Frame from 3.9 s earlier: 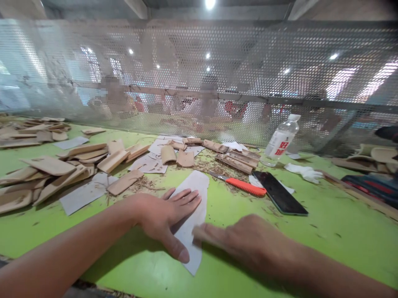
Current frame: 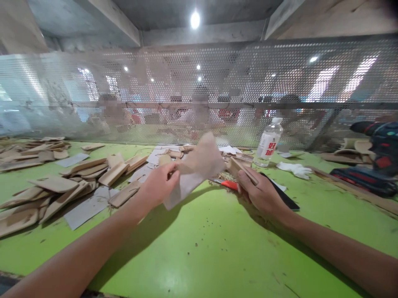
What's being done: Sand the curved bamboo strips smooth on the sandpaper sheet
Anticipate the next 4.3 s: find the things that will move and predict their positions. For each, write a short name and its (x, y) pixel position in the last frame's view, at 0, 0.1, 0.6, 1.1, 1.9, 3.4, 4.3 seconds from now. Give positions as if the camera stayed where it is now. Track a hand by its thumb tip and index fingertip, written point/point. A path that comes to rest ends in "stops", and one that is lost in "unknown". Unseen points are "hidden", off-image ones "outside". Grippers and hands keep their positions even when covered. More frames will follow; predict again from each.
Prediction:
white sandpaper sheet: (195, 170) (190, 172) (195, 200) (176, 240) stops
curved bamboo strip: (243, 170) (243, 170) (239, 180) (236, 192) (219, 209) (212, 232) (206, 230)
left hand: (178, 173)/(182, 171) (177, 173)/(178, 166) (196, 198)/(196, 185) (201, 215)/(201, 195) (199, 253)/(200, 198) (197, 259)/(196, 198) (196, 257)/(193, 195)

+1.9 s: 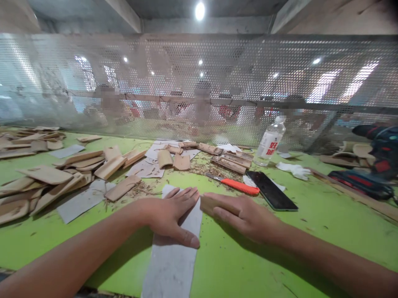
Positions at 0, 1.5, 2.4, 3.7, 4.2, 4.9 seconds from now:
white sandpaper sheet: (177, 238) (175, 239) (174, 238) (179, 236) (190, 234) (190, 234)
curved bamboo strip: (220, 208) (210, 230) (205, 228) (210, 214) (217, 203) (218, 199)
left hand: (198, 251)/(200, 195) (196, 258)/(196, 195) (194, 256)/(193, 192) (201, 253)/(194, 188) (203, 242)/(199, 191) (203, 244)/(198, 190)
right hand: (214, 217)/(198, 200) (220, 226)/(200, 211) (213, 222)/(196, 209) (210, 217)/(204, 218) (216, 208)/(208, 202) (213, 203)/(201, 197)

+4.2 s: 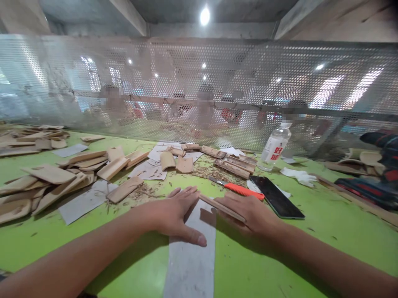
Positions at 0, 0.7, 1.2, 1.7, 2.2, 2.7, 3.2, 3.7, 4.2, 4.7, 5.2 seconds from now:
curved bamboo strip: (221, 208) (222, 204) (218, 213) (215, 216) (213, 219) (218, 222) (219, 227) (223, 228) (228, 212) stops
left hand: (206, 248)/(202, 194) (206, 250)/(201, 193) (209, 247)/(202, 195) (208, 248)/(201, 195) (209, 249)/(201, 195) (210, 248)/(201, 195) (210, 248)/(202, 194) (211, 247)/(201, 194) (210, 256)/(208, 200) (208, 261)/(206, 200) (207, 260)/(205, 199)
right hand: (220, 213)/(211, 206) (218, 208)/(205, 201) (214, 218)/(199, 208) (212, 228)/(199, 223) (217, 227)/(202, 218) (214, 217)/(210, 226) (217, 218)/(205, 213) (222, 219)/(207, 210) (224, 217)/(209, 208) (225, 225)/(213, 224) (226, 226)/(218, 228)

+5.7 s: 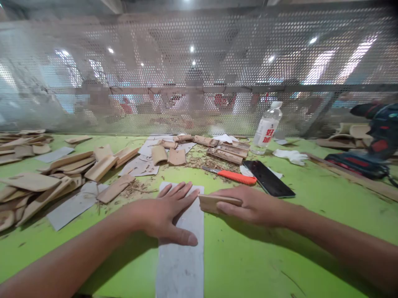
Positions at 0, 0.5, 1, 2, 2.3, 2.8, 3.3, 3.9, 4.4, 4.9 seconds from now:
curved bamboo strip: (219, 203) (226, 193) (227, 192) (206, 212) (207, 221) (211, 204) (213, 203) (221, 198) stops
left hand: (199, 251)/(198, 191) (199, 253)/(197, 193) (199, 254)/(197, 194) (194, 258)/(194, 191) stops
right hand: (218, 218)/(212, 219) (221, 187)/(228, 202) (222, 185)/(235, 205) (209, 227)/(195, 219) (205, 227)/(195, 220) (203, 221)/(191, 219) (203, 226)/(205, 236) (224, 195)/(225, 210) (225, 196)/(226, 215) (218, 191)/(226, 213)

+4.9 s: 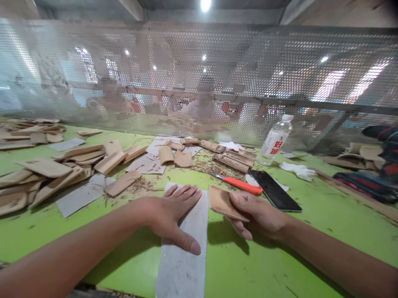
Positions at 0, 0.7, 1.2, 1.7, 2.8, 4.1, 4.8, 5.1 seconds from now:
white sandpaper sheet: (184, 234) (184, 236) (184, 235) (190, 234) hidden (202, 236) (204, 234) (204, 234)
curved bamboo strip: (226, 204) (212, 243) (215, 227) (223, 201) (220, 200) (207, 224) (219, 204) (224, 197)
left hand: (200, 259)/(201, 192) (198, 259)/(198, 192) (200, 257)/(200, 194) (181, 250)/(192, 195) unknown
right hand: (226, 195)/(232, 218) (211, 231)/(199, 224) (213, 222)/(202, 215) (218, 210)/(206, 190) (217, 204)/(204, 192) (209, 223)/(199, 214) (213, 221)/(200, 211) (218, 202)/(212, 204)

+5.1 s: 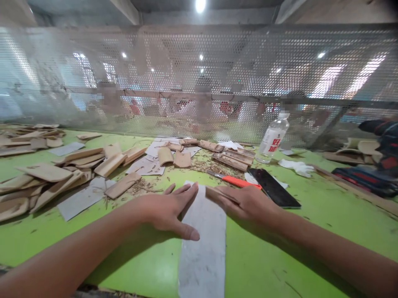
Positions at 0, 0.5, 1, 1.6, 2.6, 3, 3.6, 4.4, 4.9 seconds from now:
curved bamboo strip: (222, 195) (228, 195) (236, 194) (218, 207) (223, 199) (220, 190) (226, 188) stops
right hand: (216, 201)/(211, 203) (223, 186)/(232, 209) (226, 188)/(244, 205) (217, 206)/(208, 202) (218, 209)/(213, 197) (218, 196)/(215, 197) (215, 200)/(221, 199) (222, 188)/(226, 201) (222, 187)/(223, 201)

